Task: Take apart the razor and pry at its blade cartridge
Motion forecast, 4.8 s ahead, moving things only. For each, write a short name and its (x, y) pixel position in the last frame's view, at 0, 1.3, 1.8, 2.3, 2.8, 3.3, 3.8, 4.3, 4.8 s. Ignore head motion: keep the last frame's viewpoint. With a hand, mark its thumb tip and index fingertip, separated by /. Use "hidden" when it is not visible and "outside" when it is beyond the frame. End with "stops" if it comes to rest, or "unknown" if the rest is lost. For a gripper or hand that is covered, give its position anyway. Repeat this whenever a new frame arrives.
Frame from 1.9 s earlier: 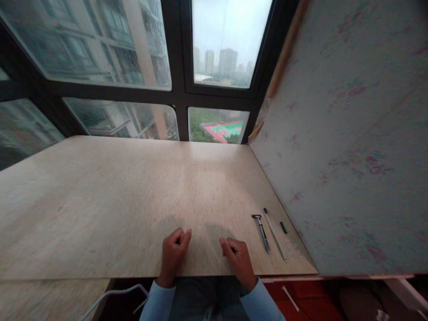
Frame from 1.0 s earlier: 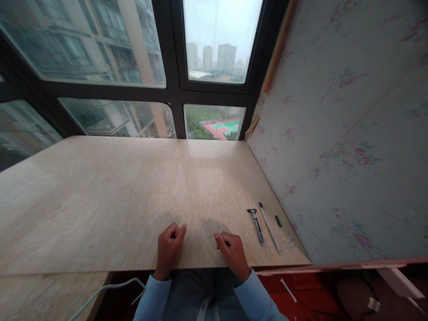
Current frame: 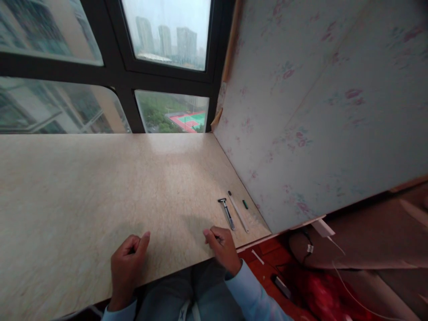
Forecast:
clear plastic cartridge case: hidden (255, 221) (257, 220) (228, 230) (203, 235) (196, 236) (197, 231) stops
left hand: (147, 234)/(134, 256) (149, 234)/(136, 255) (149, 234)/(138, 255) (169, 236)/(163, 250) (198, 232)/(202, 214) (197, 229)/(196, 210) (200, 235)/(199, 218) (200, 236)/(195, 222) (201, 237)/(195, 224)
right hand: (206, 229)/(207, 247) (249, 225)/(253, 218) (253, 221)/(257, 221) (219, 234)/(223, 223) (201, 245)/(205, 233) (243, 208)/(241, 200) (249, 208)/(240, 202) (248, 210)/(238, 205) (246, 211)/(234, 205)

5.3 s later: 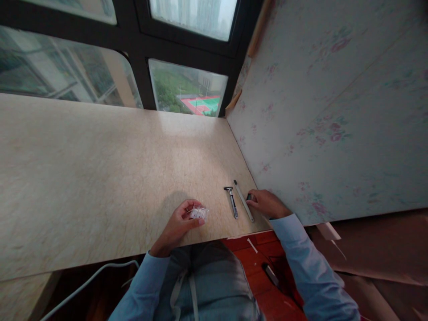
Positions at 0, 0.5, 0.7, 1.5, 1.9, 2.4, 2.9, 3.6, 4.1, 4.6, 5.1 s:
clear plastic cartridge case: (199, 213) (205, 218) (203, 218) (202, 219) (203, 218) (200, 220) (193, 215) (117, 203) (109, 206) (103, 206) (103, 206)
dark green blade cartridge: (249, 197) (212, 218) (209, 218) (206, 218) (204, 218) (201, 219) (194, 212) (117, 200) (106, 203) (102, 204) (102, 204)
left hand: (205, 220)/(200, 207) (211, 229)/(207, 211) (211, 231)/(208, 210) (209, 233)/(206, 209) (208, 232)/(205, 208) (205, 230)/(205, 204) (191, 216)/(193, 202) (107, 200)/(112, 194) (112, 201)/(99, 195) (109, 204)/(92, 203) (164, 208)/(157, 198)
right hand: (249, 202)/(247, 199) (211, 227)/(210, 212) (206, 227)/(205, 212) (204, 225)/(203, 212) (206, 229)/(203, 214) (207, 232)/(200, 220) (211, 229)/(206, 214) (214, 239)/(209, 230) (209, 238)/(206, 231) (208, 237)/(205, 231) (236, 208)/(234, 199)

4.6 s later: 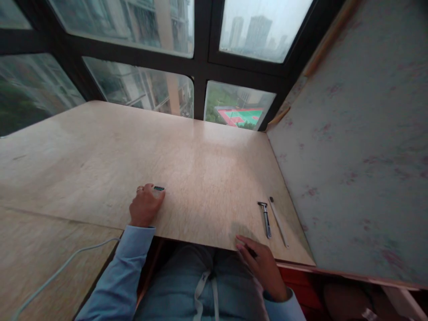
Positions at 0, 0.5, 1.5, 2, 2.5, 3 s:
silver and black razor: (265, 218) (265, 218) (256, 218) (188, 195) (166, 197) (165, 198)
white toothbrush with dark bristles: (278, 221) (278, 220) (261, 225) (195, 201) (176, 199) (186, 204)
left hand: (164, 190)/(152, 186) (202, 205)/(197, 195) (216, 212)/(218, 209) (185, 208)/(185, 205) (169, 202)/(169, 199) (166, 201)/(166, 197)
right hand: (239, 245)/(234, 238) (271, 225)/(269, 215) (254, 213)/(253, 214) (185, 192)/(187, 194) (168, 192)/(171, 194) (181, 195)/(185, 197)

